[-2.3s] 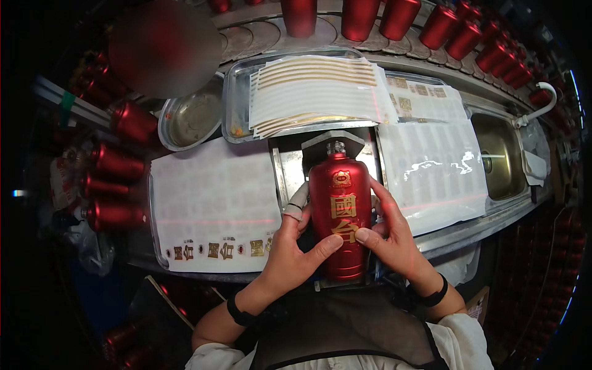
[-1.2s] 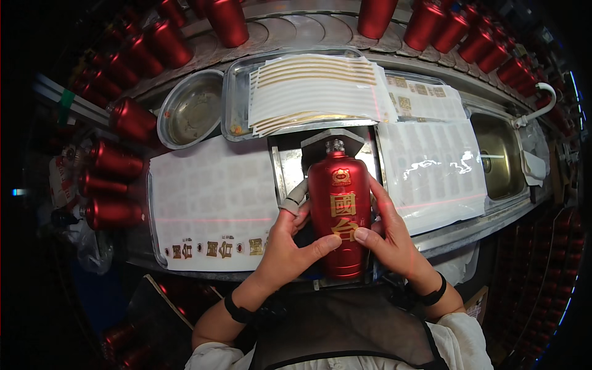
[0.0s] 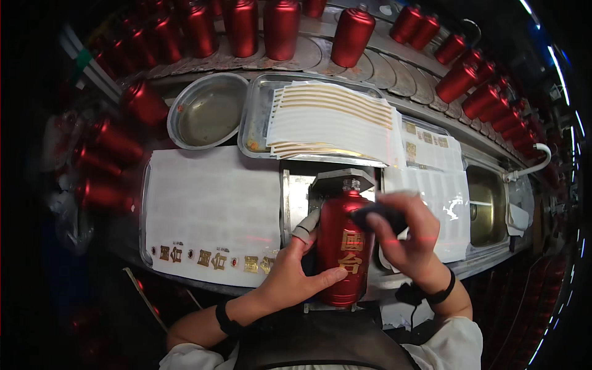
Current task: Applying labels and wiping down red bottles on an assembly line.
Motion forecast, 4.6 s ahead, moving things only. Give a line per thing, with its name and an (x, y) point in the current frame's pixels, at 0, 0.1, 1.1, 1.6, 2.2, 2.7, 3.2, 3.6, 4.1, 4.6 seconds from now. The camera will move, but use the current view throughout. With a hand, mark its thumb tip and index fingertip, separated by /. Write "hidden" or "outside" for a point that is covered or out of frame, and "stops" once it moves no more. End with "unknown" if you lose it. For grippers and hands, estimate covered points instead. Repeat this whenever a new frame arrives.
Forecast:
red bottle with gold characters: hidden hidden (334, 234) (336, 229) (338, 225) (342, 221) (340, 219) (340, 217) (337, 216) (333, 220)
blue squeegee: (375, 217) (389, 198) (352, 288) (380, 238) (369, 252) (379, 252) (362, 220) (365, 175) (356, 245) (381, 215)
right hand: (373, 217)/(380, 199) (374, 215)/(381, 195) (348, 292)/(356, 284) (379, 230)/(392, 222) (366, 248)/(380, 236) (375, 248)/(385, 234) (355, 222)/(364, 207) (359, 177)/(365, 160) (360, 265)/(359, 262) (382, 209)/(387, 204)

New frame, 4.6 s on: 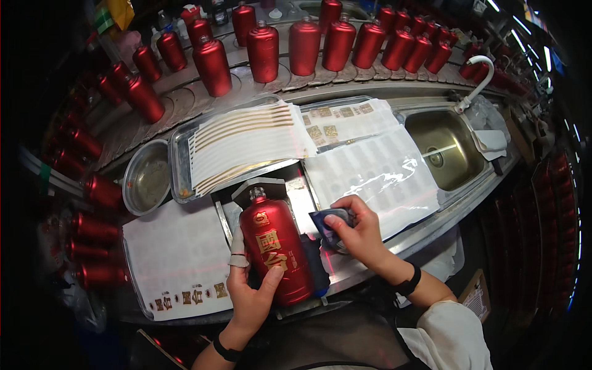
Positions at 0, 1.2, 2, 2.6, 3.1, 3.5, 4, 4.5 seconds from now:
red bottle with gold characters: (275, 250) (281, 245) (281, 243) (283, 244) stops
blue squeegee: (330, 224) hidden hidden (449, 177) (461, 201) (449, 197) (439, 194) (457, 178)
glossy white cover sheet: (372, 180) (374, 183) (377, 183) (413, 148) (461, 147) (465, 257) hidden hidden
gold band decal with green emblem: hidden hidden hidden hidden (421, 151) (421, 151) (418, 151) (435, 151)
left hand: (280, 266)/(245, 226) (260, 263)/(245, 232) (259, 260)/(247, 229) (256, 252)/(246, 222) (246, 249)/(243, 225) (231, 240)/(239, 225) (232, 250)/(230, 227) (233, 246)/(230, 225)
right hand: (328, 217)/(333, 210) (368, 227)/(372, 222) (365, 228)/(368, 223) (443, 145)/(456, 133) (475, 172)/(478, 168) (467, 266)/(472, 272) (429, 171)/(436, 171) (449, 159)/(455, 161)

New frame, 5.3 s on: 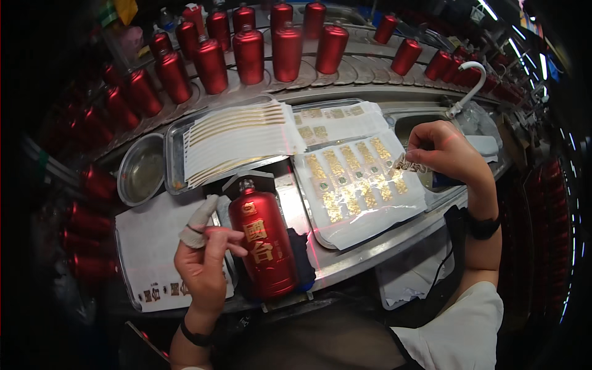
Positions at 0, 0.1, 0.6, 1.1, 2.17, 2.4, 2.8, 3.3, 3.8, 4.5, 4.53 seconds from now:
gold band decal with green emblem: (410, 166) (366, 188) (270, 291) (269, 274) stops
left hand: (219, 238)/(217, 204) (241, 238)/(232, 193) (246, 297)/(240, 257) (240, 276)/(227, 241) (263, 280)/(229, 229) (258, 275)/(228, 231) unknown
right hand: (411, 156)/(417, 154) (385, 170)/(390, 166) (323, 272)/(328, 265) (305, 256)/(312, 251) (283, 271)/(292, 231) (283, 264)/(290, 231) stops

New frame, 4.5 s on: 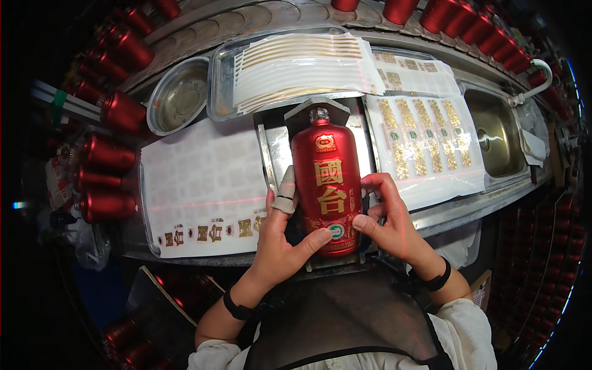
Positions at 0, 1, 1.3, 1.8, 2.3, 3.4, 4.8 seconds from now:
left hand: (331, 233)/(293, 172) (316, 223)/(295, 176) (313, 219)/(296, 175) (314, 222)/(290, 173) (316, 239)/(289, 180) (324, 243)/(289, 176) (319, 226)/(292, 176)
right hand: (352, 221)/(361, 182) (344, 222)/(360, 184) (343, 221)/(360, 184) (351, 220)/(361, 183) (356, 234)/(361, 182) (421, 173)/(414, 164) (351, 277)/(343, 275)

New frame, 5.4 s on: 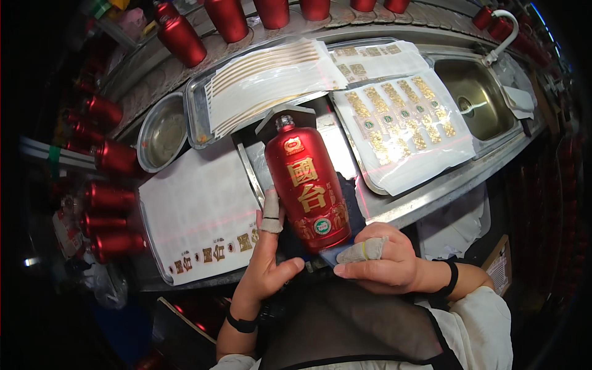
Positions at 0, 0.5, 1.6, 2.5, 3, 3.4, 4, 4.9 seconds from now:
blue squeegee: (335, 257) (361, 260) (356, 230) (345, 236) (391, 228) hidden hidden (311, 237)
left hand: (306, 260)/(271, 191) (334, 248)/(270, 184) (307, 221)/(271, 179) (316, 254)/(281, 182) (332, 258)/(270, 194) (313, 220)/(271, 179) (329, 232)/(278, 179) (316, 256)/(273, 191)
right hand: (345, 273)/(340, 263) (358, 250)/(350, 203) (346, 235)/(346, 218) (363, 254)/(350, 251) (380, 196)/(371, 201) (333, 211)/(348, 200) (338, 219)/(347, 199) (310, 241)/(305, 221)

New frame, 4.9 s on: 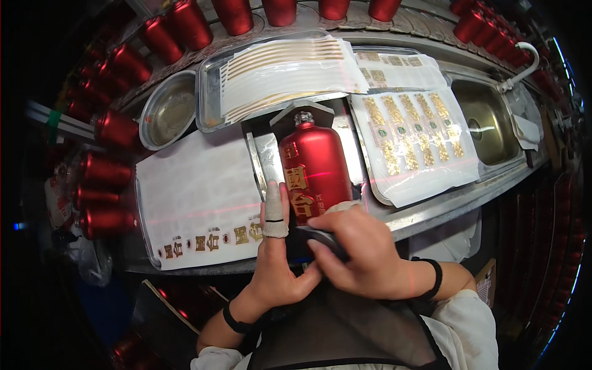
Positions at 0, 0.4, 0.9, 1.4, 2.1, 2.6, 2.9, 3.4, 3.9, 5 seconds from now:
blue squeegee: (319, 240) (376, 228) (373, 232) (373, 240) (350, 240) (338, 252) (364, 223) (362, 91) (358, 86) (385, 278)
gold band decal with green emblem: (320, 229) (319, 230) (321, 231) (342, 230) (337, 224) stops
thin gold strip decal: hidden hidden hidden hidden hidden hidden (281, 55) (286, 65) (278, 56) (357, 281)
left hand: (316, 259)/(284, 187) (336, 252)/(290, 183) (336, 253)/(284, 181) (320, 247)/(329, 220) (336, 251)/(327, 197) (330, 248)/(333, 197) (338, 271)/(289, 185) (291, 220)/(227, 150) (258, 111)/(244, 64) (337, 278)/(355, 228)
right hand: (317, 244)/(317, 224) (373, 222)/(385, 207) (372, 224)/(381, 209) (369, 251)/(374, 236) (359, 256)/(353, 253) (353, 264)/(342, 263) (363, 228)/(365, 210) (342, 66)/(358, 73) (335, 73)/(342, 71) (360, 277)/(356, 265)

